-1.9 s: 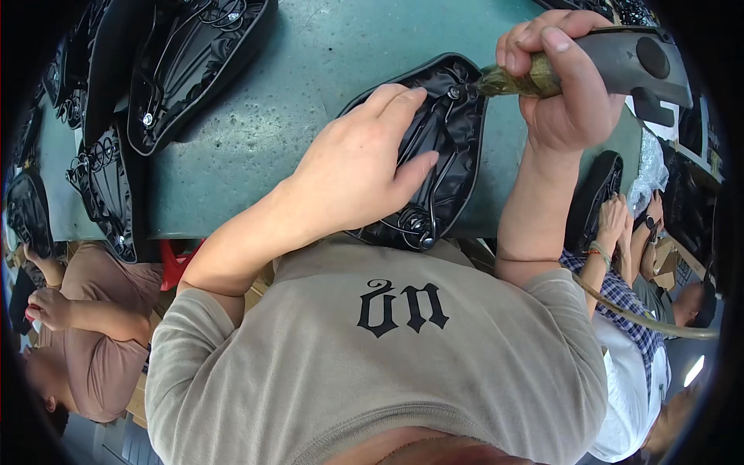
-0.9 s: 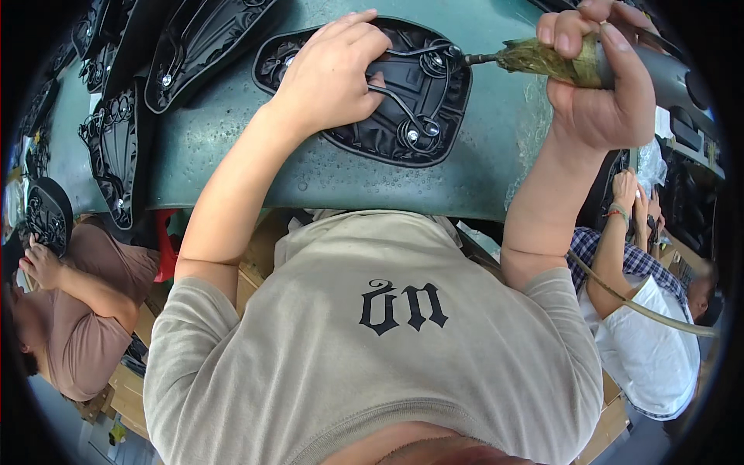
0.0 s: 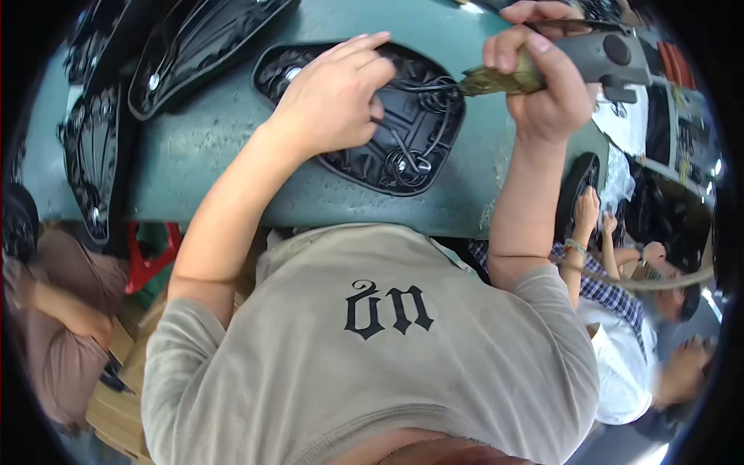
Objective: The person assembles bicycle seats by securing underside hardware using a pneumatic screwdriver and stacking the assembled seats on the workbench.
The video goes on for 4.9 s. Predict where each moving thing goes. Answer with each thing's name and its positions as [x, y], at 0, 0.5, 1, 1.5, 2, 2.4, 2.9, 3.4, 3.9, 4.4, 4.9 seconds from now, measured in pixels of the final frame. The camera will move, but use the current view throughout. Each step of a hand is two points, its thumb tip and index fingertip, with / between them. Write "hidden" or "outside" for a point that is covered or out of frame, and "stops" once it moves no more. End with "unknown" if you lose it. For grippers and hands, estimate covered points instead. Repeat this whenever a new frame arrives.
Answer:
pneumatic screwdriver: [570, 64] [587, 95] [612, 197] [562, 168] [604, 190] [547, 122] [566, 126] [554, 104] [556, 114] [561, 124] [597, 240]
black bicycle seat: [372, 116] [373, 128] [373, 92] [370, 87] [352, 97] hidden [61, 128] [48, 144] stops
black bicycle seat: hidden outside outside outside outside outside outside outside outside outside [430, 53]
black bicycle seat: hidden hidden hidden [558, 13] [558, 13] [558, 13] [558, 13] [558, 13] [568, 24] [560, 46] [524, 88]
left hand: [365, 96]/[380, 81] [352, 99]/[376, 82] [367, 87]/[365, 60] [369, 84]/[368, 54] [338, 99]/[332, 77] unknown
right hand: [547, 49]/[538, 20] [546, 70]/[565, 52] [591, 183]/[630, 133] [492, 134]/[521, 130] [571, 158]/[601, 137] [510, 110]/[530, 91] [530, 98]/[552, 82] [523, 81]/[548, 64] [527, 87]/[551, 74] [533, 102]/[558, 90] [576, 213]/[613, 175]

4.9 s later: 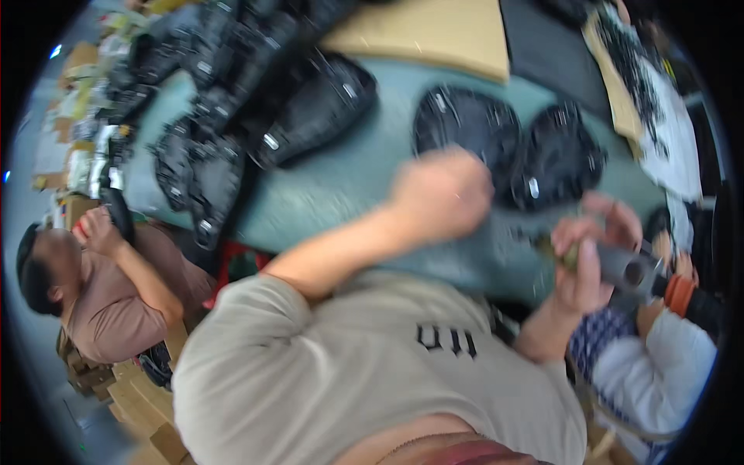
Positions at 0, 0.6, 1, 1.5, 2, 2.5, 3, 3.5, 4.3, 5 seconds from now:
pneumatic screwdriver: [610, 265] [535, 231] [477, 213] [500, 189] [604, 245] [618, 237] [619, 241] [619, 245] [621, 246] [564, 194]
black bicycle seat: [465, 131] [465, 158] [460, 134] [465, 123] [406, 165] stops
left hand: [476, 186]/[468, 178] [441, 171]/[421, 168] [432, 172]/[415, 151] [428, 165]/[413, 147] [384, 146]/[369, 104] unknown
right hand: [585, 243]/[617, 199] [497, 216]/[526, 179] [453, 232]/[458, 181] [446, 201]/[450, 166] [570, 233]/[593, 191] [589, 228]/[611, 191] [550, 244]/[561, 227] [581, 222]/[605, 176] [582, 239]/[589, 196] [508, 181]/[530, 148]

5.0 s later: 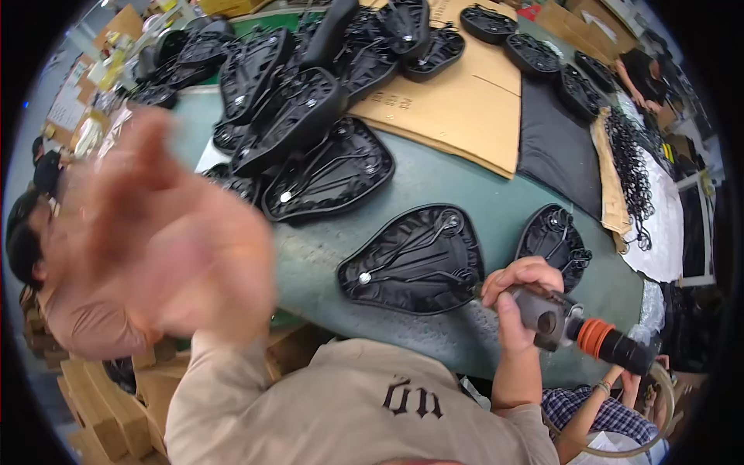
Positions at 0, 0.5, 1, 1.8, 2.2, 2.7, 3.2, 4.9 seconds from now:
pneumatic screwdriver: [541, 314] [524, 307] [524, 354] [530, 333] [567, 357] [567, 306] [554, 269] [516, 283]
black bicycle seat: [415, 263] [414, 266] [434, 290] [439, 273] [439, 283] [427, 282] [426, 282] [198, 215]
left hand: [208, 259]/[107, 205] [428, 301]/[434, 245] [446, 279]/[468, 257] [436, 267]/[463, 241] [435, 260]/[458, 239] [436, 267]/[445, 257] [433, 268]/[442, 260] [191, 204]/[187, 213]
right hand: [496, 296]/[521, 273] [479, 291]/[496, 286] [477, 336]/[510, 309] [498, 319]/[516, 306] [534, 332]/[565, 317] [581, 302]/[589, 269] [534, 260]/[537, 246] [501, 280]/[513, 256]

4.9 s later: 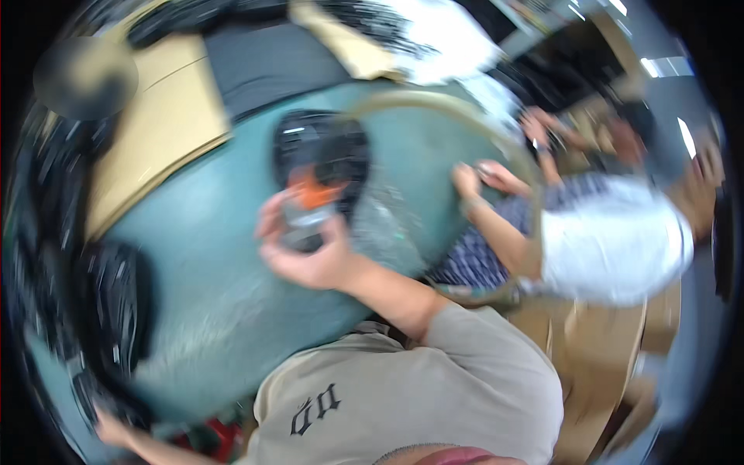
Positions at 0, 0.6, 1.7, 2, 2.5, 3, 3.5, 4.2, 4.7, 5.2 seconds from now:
pneumatic screwdriver: [305, 223] [312, 227] [292, 325] [285, 331] [268, 308] [409, 311] [351, 294] [400, 322] [310, 251] [291, 220]
black bicycle seat: [321, 151] [321, 151] [230, 286] [217, 265] [273, 213] [223, 319] [215, 319] [213, 333] [211, 352] [209, 345]
left hand: [95, 397]/[101, 405] [183, 252]/[175, 238] [256, 267]/[226, 265] [255, 264]/[219, 253] [254, 266]/[241, 246] [247, 277]/[207, 245] [247, 277]/[224, 252] [225, 283]/[228, 257] [208, 298]/[216, 275] [210, 294]/[221, 270]
right hand: [286, 236]/[277, 205] [283, 255]/[279, 215] [278, 311]/[246, 276] [257, 330]/[255, 306] [243, 336]/[222, 305] [417, 304]/[385, 225] [341, 293]/[314, 252] [435, 322]/[389, 275] [303, 245]/[255, 214] [269, 224]/[238, 193]

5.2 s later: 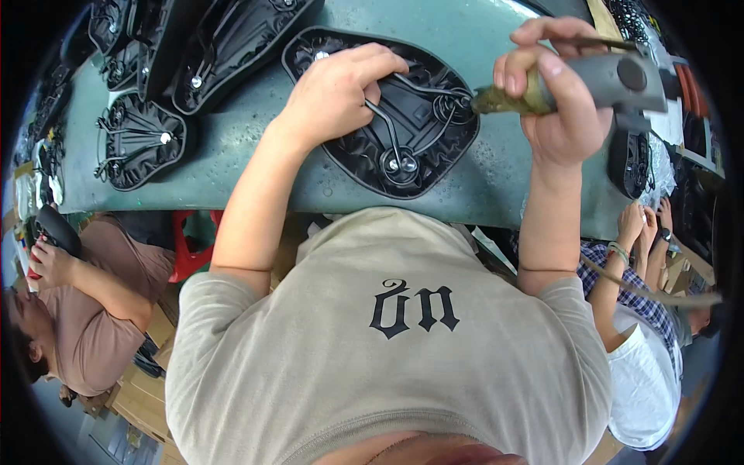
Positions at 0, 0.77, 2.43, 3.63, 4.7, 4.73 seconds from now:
pneumatic screwdriver: [581, 84] [654, 166] [617, 111] [605, 115] [578, 96] [577, 95]
black bicycle seat: [389, 110] [66, 70] hidden hidden hidden hidden
left hand: [360, 86]/[398, 71] [66, 132]/[58, 129] unknown
right hand: [555, 67]/[549, 21] [636, 139]/[652, 106] [592, 99]/[609, 93] [577, 87]/[599, 77] [555, 69]/[578, 61] [555, 68]/[578, 61]

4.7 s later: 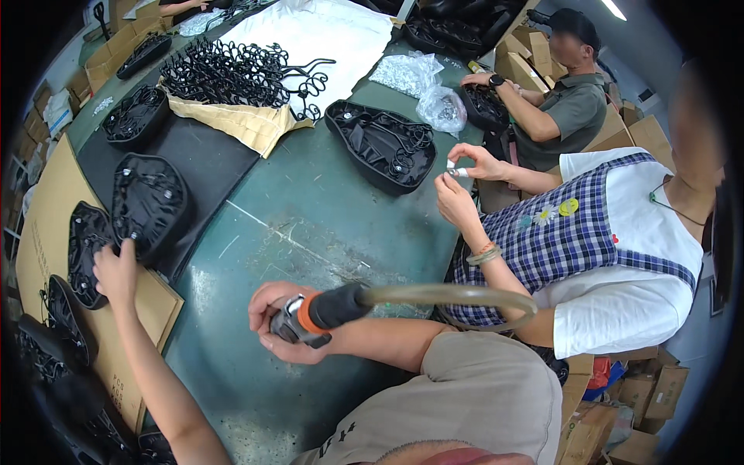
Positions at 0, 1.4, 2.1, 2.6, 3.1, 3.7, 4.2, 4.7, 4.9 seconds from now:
pneumatic screwdriver: [291, 322] [281, 389] [285, 382] [282, 342] [285, 410] outside outside outside outside
black bicycle seat: [90, 252] [180, 346] stops
black bicycle seat: [151, 207] [285, 293] stops
black bicycle seat: [135, 115] [122, 129] [131, 124] [152, 255] [214, 452] stops
left hand: [124, 242]/[107, 246] [146, 159]/[141, 144] [145, 164]/[140, 149] [249, 274]/[221, 272] [342, 440]/[334, 434] [353, 413]/[330, 388] [366, 422]/[352, 401] [382, 426]/[372, 405] [376, 430]/[362, 411]
right hand: [262, 342]/[253, 312] [286, 411]/[249, 386] [284, 407]/[251, 385] [270, 372]/[248, 349] [273, 408]/[253, 403] outside outside outside outside

